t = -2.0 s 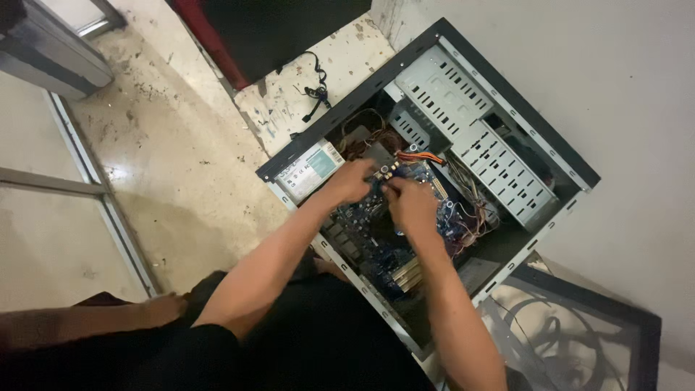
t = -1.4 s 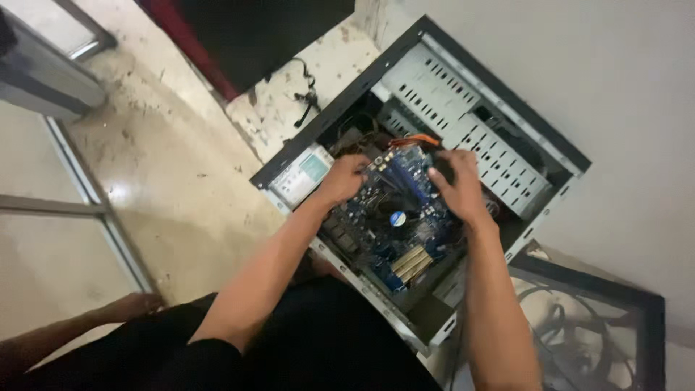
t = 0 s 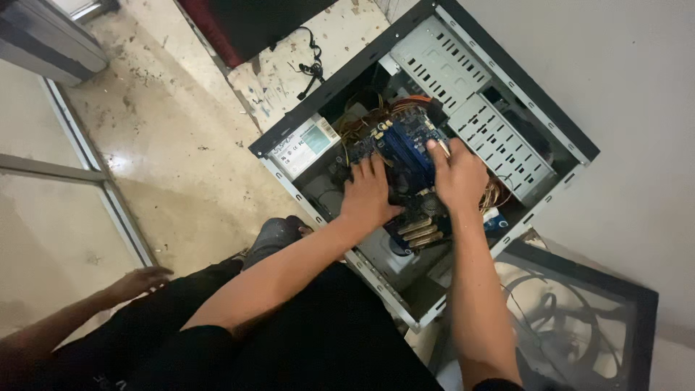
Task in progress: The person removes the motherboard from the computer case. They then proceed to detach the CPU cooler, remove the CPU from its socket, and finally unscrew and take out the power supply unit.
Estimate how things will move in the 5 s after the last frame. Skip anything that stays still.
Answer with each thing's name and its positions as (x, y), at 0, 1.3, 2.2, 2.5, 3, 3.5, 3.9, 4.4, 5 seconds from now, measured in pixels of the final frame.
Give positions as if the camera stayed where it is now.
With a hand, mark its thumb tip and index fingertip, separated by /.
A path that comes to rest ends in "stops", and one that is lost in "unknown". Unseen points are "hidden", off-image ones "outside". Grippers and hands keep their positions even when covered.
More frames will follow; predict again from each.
black CPU cooler fan: (367, 195) (304, 130) (313, 130) stops
left hand: (404, 210)/(375, 156) (320, 149)/(341, 120) (381, 146)/(378, 148) (376, 142)/(381, 142) (360, 147)/(372, 128) (357, 148)/(362, 147) (360, 144)/(364, 138) (365, 143)/(365, 135) (361, 145)/(358, 143)
right hand: (429, 146)/(444, 167) (439, 142)/(447, 164) (434, 144)/(445, 159) (437, 144)/(452, 165) (433, 146)/(451, 169) (432, 152)/(438, 143) (431, 151)/(438, 143) (431, 151)/(444, 136) (431, 143)/(437, 158)

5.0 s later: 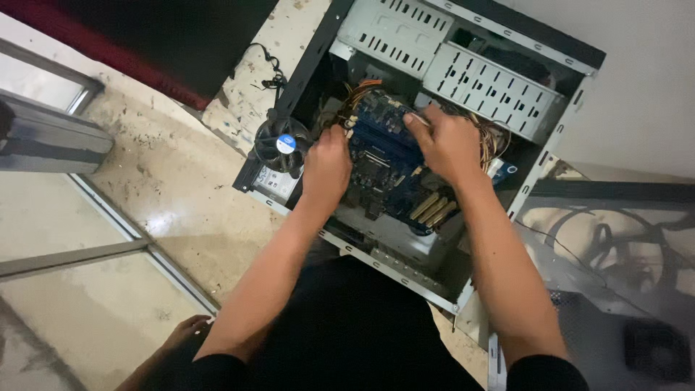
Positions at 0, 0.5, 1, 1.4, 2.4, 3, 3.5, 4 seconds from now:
left hand: (342, 140)/(339, 139) (341, 145)/(338, 134) (344, 144)/(340, 139) (341, 145)/(337, 141) (342, 145)/(338, 145) (337, 154)/(335, 150) (342, 154)/(341, 137) (339, 148)/(344, 135)

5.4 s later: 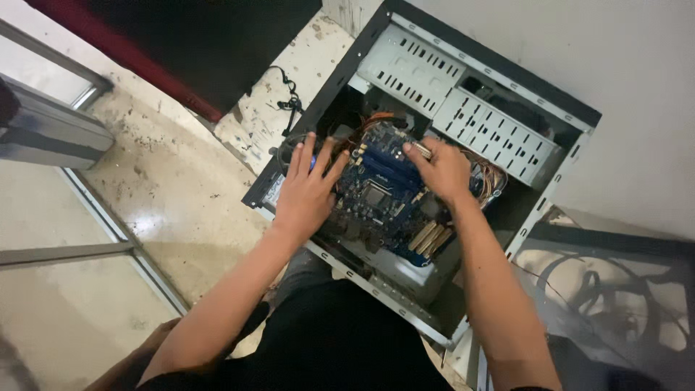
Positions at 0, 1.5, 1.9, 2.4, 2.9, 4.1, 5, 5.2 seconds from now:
black CPU cooler fan: (309, 161) (346, 213) (350, 215) (352, 223) stops
left hand: (329, 194)/(347, 153) (379, 207)/(346, 186) (359, 215)/(350, 202) (357, 178)/(361, 156) (346, 170)/(351, 156) (351, 170)/(355, 159) stops
right hand: (406, 149)/(420, 162) (407, 147)/(421, 162) (412, 142)/(425, 158) (421, 145)/(427, 154) (351, 176)/(366, 166) (364, 177)/(370, 176) (362, 168)/(366, 162) (360, 166)/(366, 159)

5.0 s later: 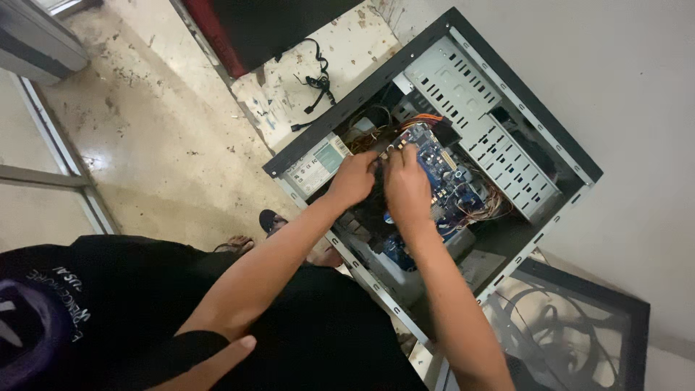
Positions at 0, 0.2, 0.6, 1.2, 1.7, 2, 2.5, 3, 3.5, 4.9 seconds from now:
black CPU cooler fan: (382, 215) (382, 215) (382, 215) (382, 215) (382, 215) (382, 215) (407, 221) (417, 209) (452, 192) (420, 217)
left hand: (374, 162)/(379, 156) (374, 162)/(381, 156) (372, 168)/(376, 160) (376, 164)/(384, 161) (378, 165)/(378, 173) (369, 166)/(382, 163) (369, 162)/(373, 154) (371, 170)/(376, 154) (376, 164)/(379, 149) (373, 166)/(381, 146)
right hand: (386, 164)/(392, 160) (386, 162)/(394, 157) (386, 167)/(391, 165) (389, 169)/(390, 176) (387, 163)/(385, 177) (383, 164)/(383, 175) (370, 248)/(389, 201) (393, 234)/(410, 182) (443, 189)/(419, 164) (384, 230)/(398, 182)

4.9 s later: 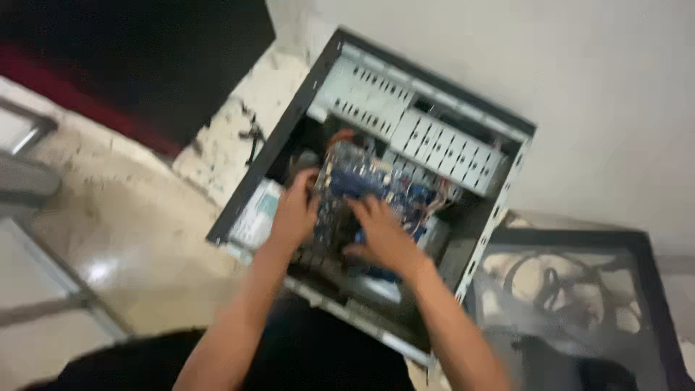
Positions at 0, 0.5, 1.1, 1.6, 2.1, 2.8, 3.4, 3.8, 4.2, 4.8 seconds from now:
black CPU cooler fan: (358, 235) (335, 227) stops
left hand: (317, 194)/(318, 173) (310, 199)/(314, 167) (312, 197)/(316, 164) (314, 194)/(317, 186) (318, 189)/(319, 190) (315, 193)/(319, 184) (318, 188)/(318, 190) stops
right hand: (348, 253)/(346, 201) (356, 209)/(356, 189) (329, 195)/(330, 175) (322, 185)/(325, 179) (327, 189)/(331, 180) (330, 193)/(324, 185) (329, 189)/(325, 184) (328, 188)/(318, 183) (330, 185)/(314, 180) (325, 189)/(333, 176)

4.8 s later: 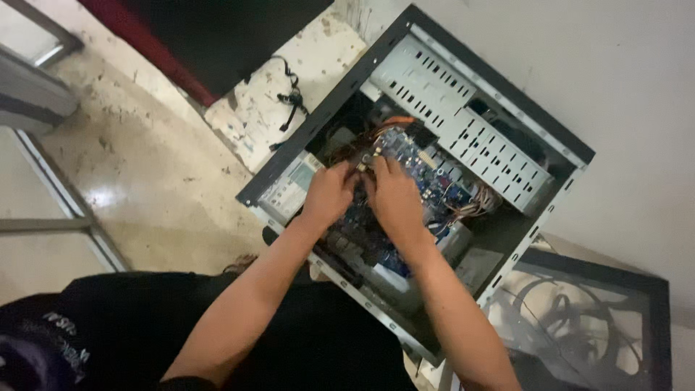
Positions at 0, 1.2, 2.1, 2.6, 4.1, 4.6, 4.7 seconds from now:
right hand: (364, 176)/(375, 164) (367, 176)/(367, 182) (362, 173)/(364, 176) (374, 177)/(370, 177) (380, 159)/(361, 161) (371, 169)/(375, 160) (369, 185)/(374, 164)

